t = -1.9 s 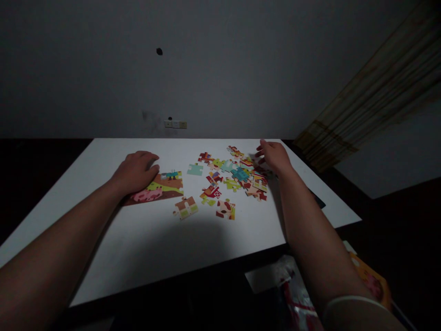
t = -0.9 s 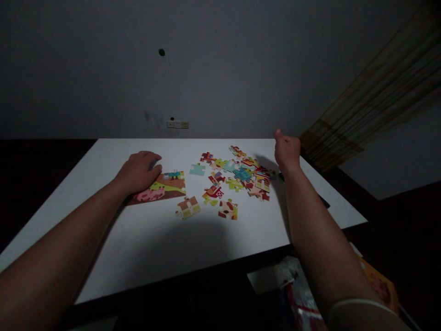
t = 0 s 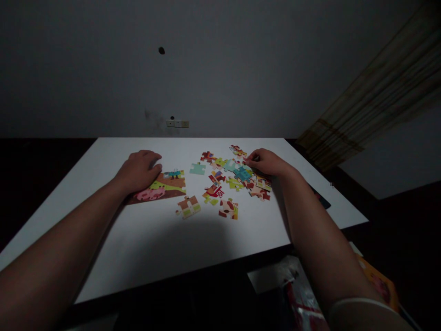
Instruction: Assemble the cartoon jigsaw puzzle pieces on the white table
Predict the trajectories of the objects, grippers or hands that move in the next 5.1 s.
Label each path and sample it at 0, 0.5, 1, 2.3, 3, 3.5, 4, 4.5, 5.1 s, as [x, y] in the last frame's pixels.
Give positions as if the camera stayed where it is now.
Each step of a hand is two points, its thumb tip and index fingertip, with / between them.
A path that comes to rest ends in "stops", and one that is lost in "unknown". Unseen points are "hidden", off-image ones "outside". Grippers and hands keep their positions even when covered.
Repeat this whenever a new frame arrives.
mint puzzle piece with red and yellow stripes: [246, 162] [239, 152] [239, 152] stops
right hand: [246, 163]/[250, 164] [241, 154]/[243, 145] [241, 153]/[245, 150] [244, 153]/[243, 152] [242, 157]/[241, 156] stops

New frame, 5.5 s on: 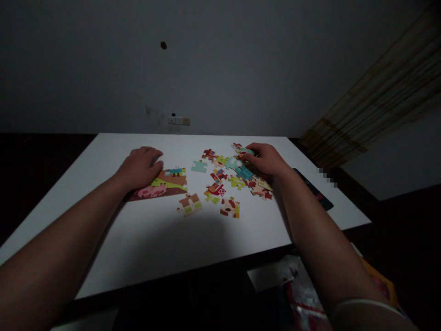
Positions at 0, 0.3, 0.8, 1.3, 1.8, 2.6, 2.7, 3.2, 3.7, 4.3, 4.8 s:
right hand: [244, 155]/[242, 154] [247, 154]/[244, 153] [248, 155]/[242, 151] [251, 152]/[248, 156] [243, 161]/[242, 165] [247, 158]/[242, 159] [247, 157]/[242, 159] [245, 158]/[241, 160] stops

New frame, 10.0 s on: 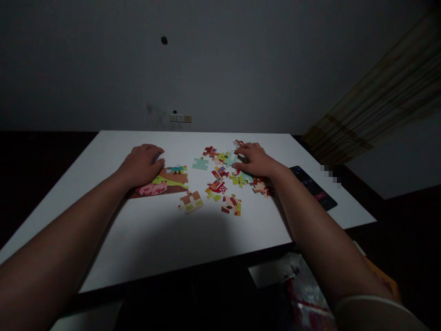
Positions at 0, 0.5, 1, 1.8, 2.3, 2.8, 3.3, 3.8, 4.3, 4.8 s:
mint puzzle piece with lime patches: [232, 159] [251, 138] hidden hidden hidden hidden hidden [246, 149] [204, 165] [240, 141]
mint puzzle piece with a tan edge: hidden [236, 161] [236, 161] [247, 150] [259, 157] [227, 169] stops
lime green puzzle piece: hidden hidden hidden hidden hidden hidden hidden [244, 161] [208, 181] [202, 173]
left hand: [163, 160]/[163, 154] [163, 160]/[163, 153] [163, 160]/[163, 153] [163, 160]/[163, 154] [164, 161]/[164, 153] [163, 160]/[163, 153] [164, 161]/[163, 154] [166, 153]/[165, 149] [201, 185]/[204, 174] [192, 183]/[194, 176]
right hand: [234, 166]/[232, 157] [256, 138]/[252, 138] [255, 152]/[250, 151] [254, 143]/[249, 143] [260, 151]/[256, 151] [243, 150]/[239, 153] [251, 164]/[252, 160] [241, 154]/[248, 150] [207, 175]/[215, 169] [234, 140]/[240, 142]

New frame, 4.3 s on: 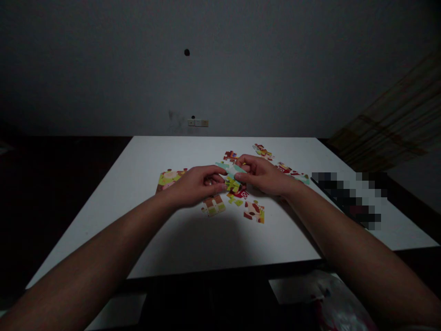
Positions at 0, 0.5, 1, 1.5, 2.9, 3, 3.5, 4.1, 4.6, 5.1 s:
mint puzzle piece with lime patches: [231, 169] [266, 145] [264, 165] hidden hidden hidden hidden hidden hidden hidden
lime green puzzle piece: [233, 185] [226, 177] [224, 175] [207, 169] [267, 148] [280, 144] [267, 160] stops
left hand: [226, 188]/[228, 178] [217, 186]/[218, 179] [217, 184]/[216, 177] [207, 164]/[206, 159] [224, 181]/[224, 181] [223, 183]/[224, 182] [233, 186]/[239, 180] [262, 186]/[265, 180] [270, 206]/[269, 188] [263, 196]/[265, 188]
right hand: [233, 180]/[240, 173] [260, 144]/[265, 146] [267, 156]/[269, 163] [263, 164]/[262, 166] [267, 151]/[264, 142] [277, 148]/[275, 138] [269, 158]/[263, 154] [270, 166]/[270, 162] [270, 168]/[274, 164] [275, 145]/[273, 147]

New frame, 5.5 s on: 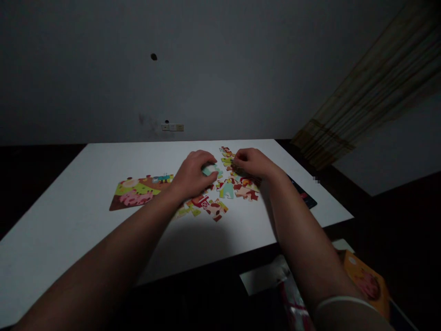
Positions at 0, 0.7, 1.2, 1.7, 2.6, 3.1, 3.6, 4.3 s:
mint puzzle piece with a green corner: [227, 189] [226, 192] [220, 187] [199, 167] [200, 170] [200, 170] [200, 170] hidden
yellow-green and red puzzle piece: hidden hidden hidden [237, 176] [228, 163] [228, 158] hidden hidden
left hand: [214, 173]/[216, 165] [230, 198]/[236, 185] [224, 192]/[232, 178] [203, 169]/[202, 163] [204, 171]/[201, 167] [204, 171]/[201, 167] [204, 172]/[201, 168] [195, 154]/[196, 156]
right hand: [233, 163]/[236, 165] [239, 173]/[235, 166] [227, 166]/[225, 158] [235, 184]/[234, 174] [224, 162]/[224, 159] [227, 159]/[225, 153] [233, 166]/[236, 164] unknown

